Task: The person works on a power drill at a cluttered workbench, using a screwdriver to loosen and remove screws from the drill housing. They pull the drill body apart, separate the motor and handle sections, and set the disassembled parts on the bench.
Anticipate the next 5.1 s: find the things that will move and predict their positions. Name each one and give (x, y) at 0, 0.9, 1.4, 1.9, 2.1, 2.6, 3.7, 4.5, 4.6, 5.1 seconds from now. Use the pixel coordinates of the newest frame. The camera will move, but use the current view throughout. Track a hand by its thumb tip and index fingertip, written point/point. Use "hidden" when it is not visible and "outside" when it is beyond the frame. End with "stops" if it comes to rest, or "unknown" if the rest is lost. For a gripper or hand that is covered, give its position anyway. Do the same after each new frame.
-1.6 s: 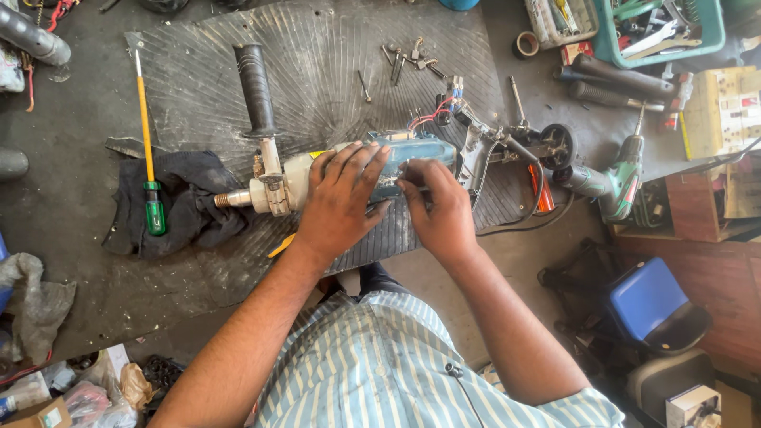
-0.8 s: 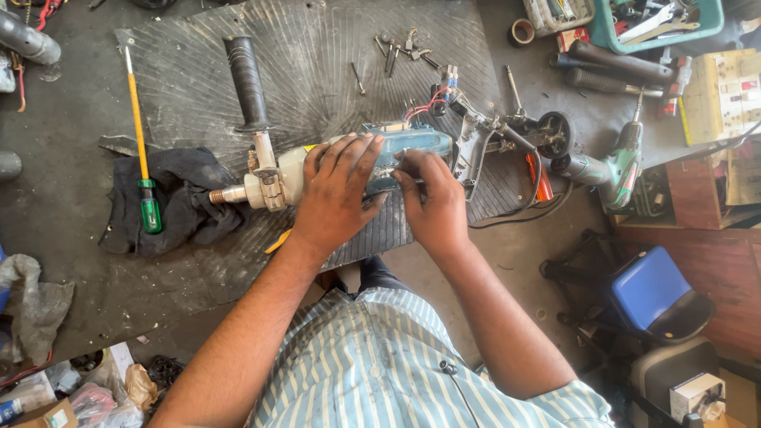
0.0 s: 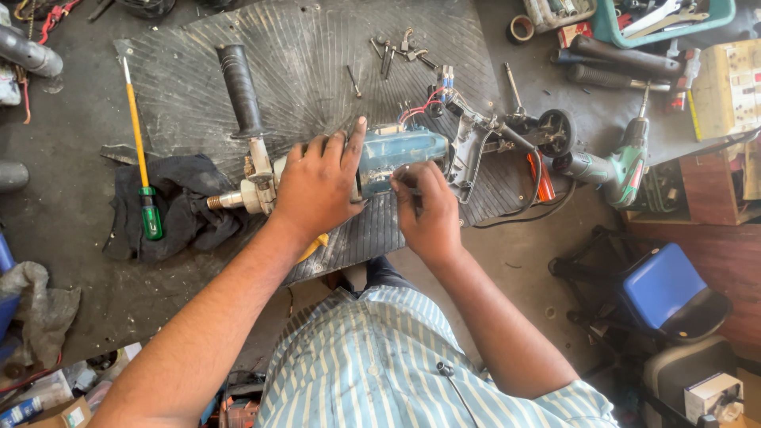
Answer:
gray drill gearbox with side handle and rotor: (282, 181) (279, 179) (274, 177) (311, 170) stops
L-shaped metal hex key: hidden hidden (387, 198) (390, 244) (393, 247) (415, 213) (421, 206) stops
left hand: (359, 207)/(360, 119) (365, 204)/(370, 116) (360, 208)/(372, 123) (370, 229)/(379, 195) (374, 237)/(378, 217) (402, 213)/(404, 209) (416, 202)/(416, 205) (413, 194)/(417, 197) (413, 196)/(418, 195) (423, 194)/(424, 196)
right hand: (396, 180)/(402, 174) (412, 213)/(390, 206) (407, 249)/(384, 239) (419, 229)/(398, 225) (417, 241)/(408, 232) (445, 242)/(431, 223) (452, 216)/(450, 224) (458, 221)/(451, 206) (456, 217)/(449, 215) (460, 219)/(457, 202)

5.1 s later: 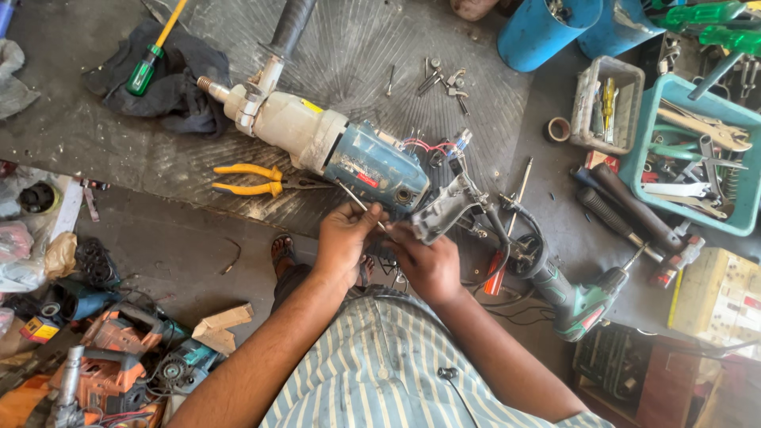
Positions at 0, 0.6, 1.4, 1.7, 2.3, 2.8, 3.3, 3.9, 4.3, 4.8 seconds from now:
left hand: (376, 208)/(376, 212) (365, 206)/(365, 208) (370, 209)/(369, 198) (375, 205)/(373, 208) (374, 209)/(379, 209) (373, 213)/(381, 206) (377, 214)/(382, 210) (374, 209)/(379, 207) (372, 205)/(374, 208) (371, 203)/(373, 208)
right hand: (390, 247)/(394, 227) (394, 233)/(396, 241) (394, 235)/(399, 234) (395, 233)/(400, 223) (399, 231)/(400, 223) (394, 241)/(406, 227) (391, 245)/(414, 223) (388, 243)/(415, 224) (392, 235)/(403, 221) (392, 230)/(401, 225)

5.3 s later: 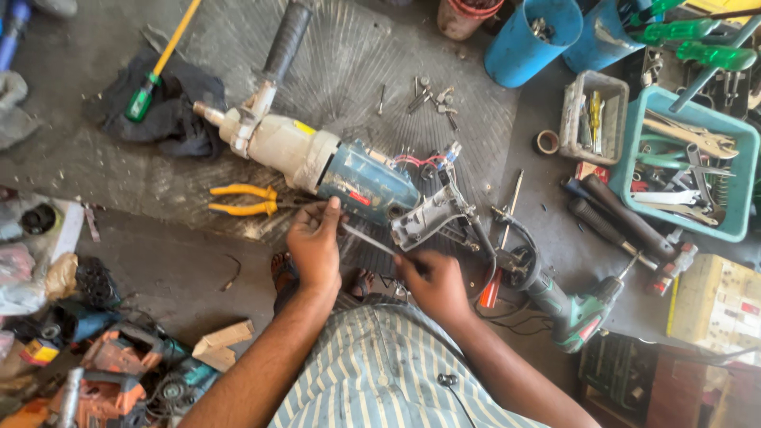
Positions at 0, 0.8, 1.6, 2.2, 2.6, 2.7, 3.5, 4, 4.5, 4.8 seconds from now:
blue drill motor housing: (369, 187) (369, 187) (356, 193) (369, 174) (362, 173) (364, 169) (362, 194) (359, 193) stops
gray drill gearbox with side handle and rotor: (287, 147) (287, 147) (260, 145) (257, 116) (276, 141) (275, 142) (274, 168) (272, 169) (294, 155) (280, 157)
L-shaped metal hex key: (371, 240) (481, 160) stops
yellow screwdriver with green handle: (170, 49) (170, 49) (170, 49) (170, 49) (154, 50) (142, 57) (214, 137) (284, 136) (307, 150) (297, 149)
left hand: (334, 202)/(334, 207) (398, 105)/(383, 101) (246, 92)/(246, 56) (216, 104)/(222, 65) (154, 83)/(127, 29) (143, 79)/(130, 36) (137, 118)/(225, 121) (229, 105)/(263, 124) (222, 181)/(250, 172) (237, 190)/(257, 181)
right hand: (398, 261)/(400, 265) (500, 162)/(513, 148) (304, 204)/(337, 132) (322, 191)/(336, 125) (324, 187)/(334, 117) (324, 190)/(336, 113) (332, 218)/(347, 158) (330, 222)/(343, 155) (316, 207)/(341, 149) (313, 208)/(346, 152)

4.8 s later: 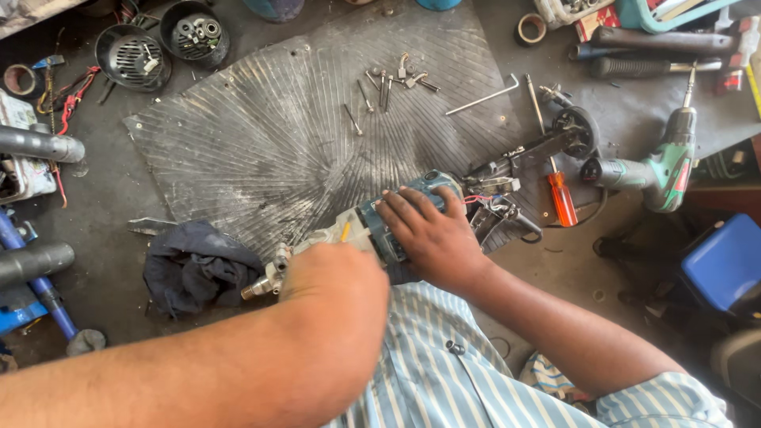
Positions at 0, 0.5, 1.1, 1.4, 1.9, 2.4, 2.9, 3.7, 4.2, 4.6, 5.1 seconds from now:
blue drill motor housing: (409, 219) (416, 216) (420, 210) (419, 210) (420, 210) (418, 210) (419, 213) (429, 210) (482, 190) (492, 178) (442, 166)
gray drill gearbox with side handle and rotor: (329, 241) (330, 249) (336, 250) (333, 250) (332, 251) (332, 251) (332, 251) (332, 251) (332, 251) (305, 249) (222, 268)
yellow screwdriver with green handle: (345, 235) (375, 239) (364, 239) (380, 233) (381, 226) (371, 223) (380, 228) (214, 193) (182, 196) stops
left hand: (343, 323)/(346, 298) (367, 329)/(358, 301) (378, 301)/(362, 293) (392, 306)/(359, 256) (397, 315)/(392, 307) (354, 298)/(343, 266) (398, 308)/(392, 302) (203, 263)/(218, 215) (320, 326)/(285, 271) (262, 271)/(256, 276) (189, 306)/(181, 323)
right hand: (391, 266)/(383, 202) (408, 238)/(387, 199) (408, 228)/(390, 193) (407, 228)/(386, 194) (408, 233)/(382, 196) (409, 232)/(382, 197) (407, 237)/(380, 199) (426, 232)/(390, 191) (479, 231)/(450, 164) (503, 220)/(474, 149) (438, 204)/(416, 148)

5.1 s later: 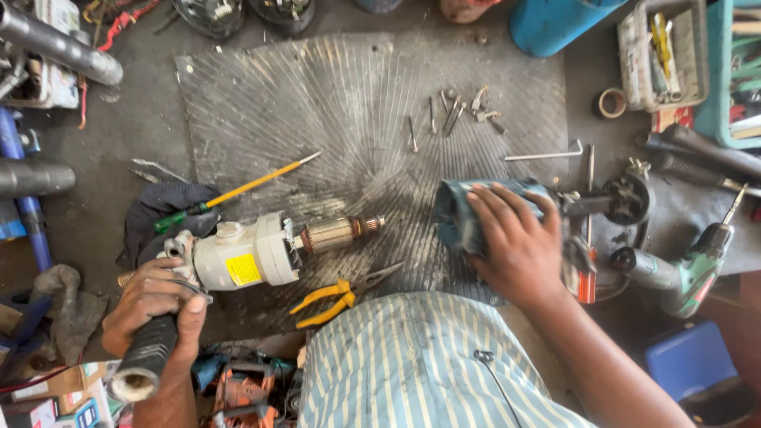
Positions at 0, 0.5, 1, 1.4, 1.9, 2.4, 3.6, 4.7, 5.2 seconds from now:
blue drill motor housing: (490, 216) (487, 203) (487, 203) (487, 203) (482, 206) (521, 268) (630, 320) (442, 230) (471, 222)
gray drill gearbox with side handle and rotor: (238, 254) (230, 270) (229, 267) (229, 269) (227, 275) (227, 272) (228, 222) stops
left hand: (198, 292)/(182, 306) (193, 327)/(183, 321) (195, 323)/(179, 321) (194, 323)/(178, 323) (195, 326)/(175, 318) (187, 311)/(172, 308) (436, 323)/(432, 291) (436, 293)/(425, 216) (445, 260)/(438, 178)
right hand: (475, 253)/(477, 194) (369, 291)/(377, 240) (363, 269)/(360, 237) (366, 258)/(373, 244) (465, 245)/(480, 170) (500, 287)/(568, 257) (636, 330)/(705, 312) (470, 269)/(457, 256) (489, 279)/(526, 204)

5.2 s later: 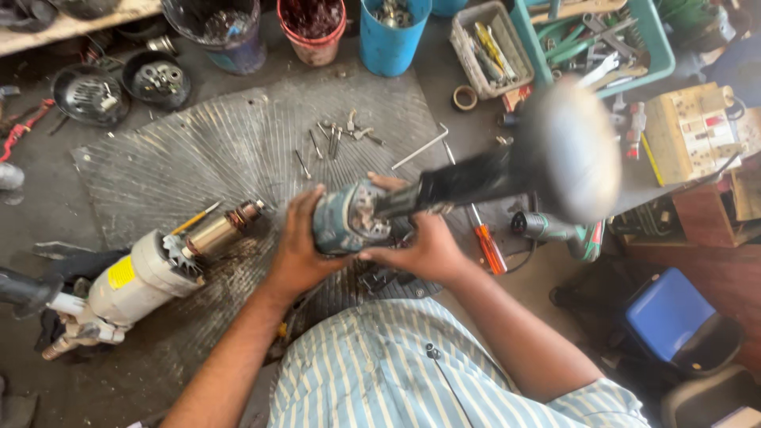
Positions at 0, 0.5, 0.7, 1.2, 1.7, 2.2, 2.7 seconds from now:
blue drill motor housing: (351, 218) (312, 240) (319, 245) (338, 258) stops
green cordless drill: (577, 231) (577, 231) (577, 231) (577, 231) (577, 231) (588, 209) (589, 203)
left hand: (351, 261)/(314, 189) (338, 259)/(298, 213) (329, 268)/(285, 222) (384, 393)/(398, 374) (446, 424)/(449, 386) (354, 362)/(349, 338) (378, 350)/(370, 335)
right hand: (372, 261)/(383, 188) (353, 254)/(335, 207) (363, 253)/(350, 209) (400, 313)/(409, 291) (498, 293)/(496, 272) (533, 249)/(531, 205) (556, 234)/(539, 194)

